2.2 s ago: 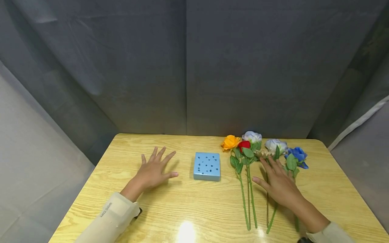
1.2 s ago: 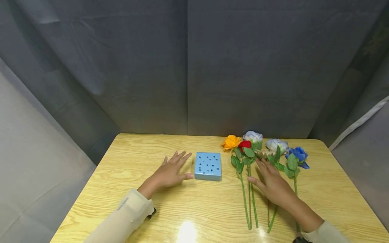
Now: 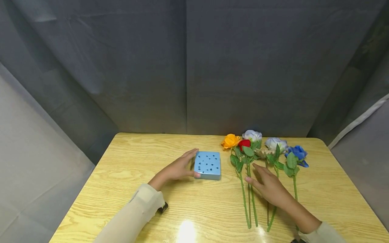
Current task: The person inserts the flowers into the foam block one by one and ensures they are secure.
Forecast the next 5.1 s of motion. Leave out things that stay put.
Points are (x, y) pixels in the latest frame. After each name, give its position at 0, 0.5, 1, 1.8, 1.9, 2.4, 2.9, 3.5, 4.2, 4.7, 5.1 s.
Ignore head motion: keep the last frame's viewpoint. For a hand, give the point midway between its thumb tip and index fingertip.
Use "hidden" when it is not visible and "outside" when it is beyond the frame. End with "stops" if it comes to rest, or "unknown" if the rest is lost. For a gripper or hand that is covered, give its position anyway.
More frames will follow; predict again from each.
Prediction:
right hand: (253, 168) (249, 169) (247, 171) (245, 176) (245, 176) (244, 178) (244, 177) (246, 174) (245, 171) stops

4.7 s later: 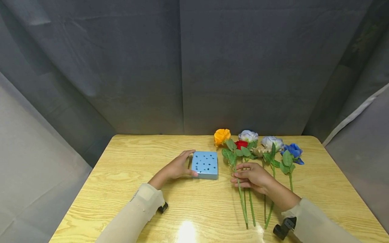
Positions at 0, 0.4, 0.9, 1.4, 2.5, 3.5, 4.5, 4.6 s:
orange rose with leafy stem: (233, 163) (233, 159) (233, 152) (230, 141) (219, 121) (211, 110) (203, 108) (203, 108)
right hand: (239, 169) (239, 168) (238, 165) (237, 158) (224, 137) (214, 125) (207, 122) (207, 121)

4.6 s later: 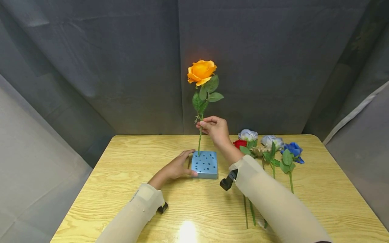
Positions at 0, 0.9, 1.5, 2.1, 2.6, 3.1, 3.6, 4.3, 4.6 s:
orange rose with leafy stem: (202, 107) (201, 108) (200, 112) (198, 117) stops
right hand: (206, 121) (205, 121) (203, 126) (203, 130) (204, 134) (204, 134) (204, 134) (211, 137) (217, 139)

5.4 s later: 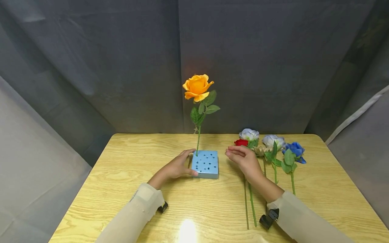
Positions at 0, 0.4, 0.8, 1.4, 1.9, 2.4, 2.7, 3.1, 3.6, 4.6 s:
red rose: (245, 180) (245, 180) (245, 180) (245, 180) (245, 180) (245, 180) (242, 167) (242, 167) stops
pale blue flower with green stem: (249, 135) (249, 135) (249, 135) (249, 135) (249, 135) (246, 158) (246, 158) (248, 157) (247, 152) (247, 152)
right hand: (232, 149) (239, 152) (246, 157) (249, 166) (248, 172) (248, 174) (246, 176) (245, 175) (245, 173) (246, 168)

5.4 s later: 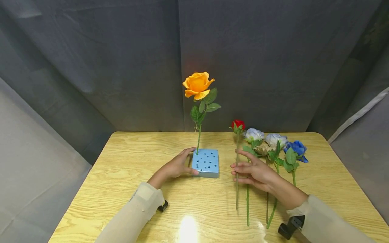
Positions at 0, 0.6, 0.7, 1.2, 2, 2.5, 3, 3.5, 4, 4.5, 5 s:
red rose: (237, 153) (234, 140) (235, 135) (232, 122) (225, 110) (219, 113) (214, 117) stops
right hand: (241, 157) (234, 150) (233, 148) (228, 138) (221, 130) (217, 131) (213, 135) (213, 138) (213, 138) (214, 136) (220, 138)

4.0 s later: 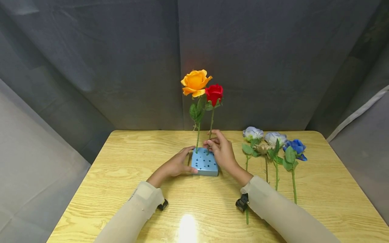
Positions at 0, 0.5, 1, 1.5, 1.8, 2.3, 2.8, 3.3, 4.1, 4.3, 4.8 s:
right hand: (212, 137) (213, 135) (219, 136) (233, 141) (239, 145) (247, 152) (253, 157) (254, 163) (252, 169) (251, 171) (249, 177)

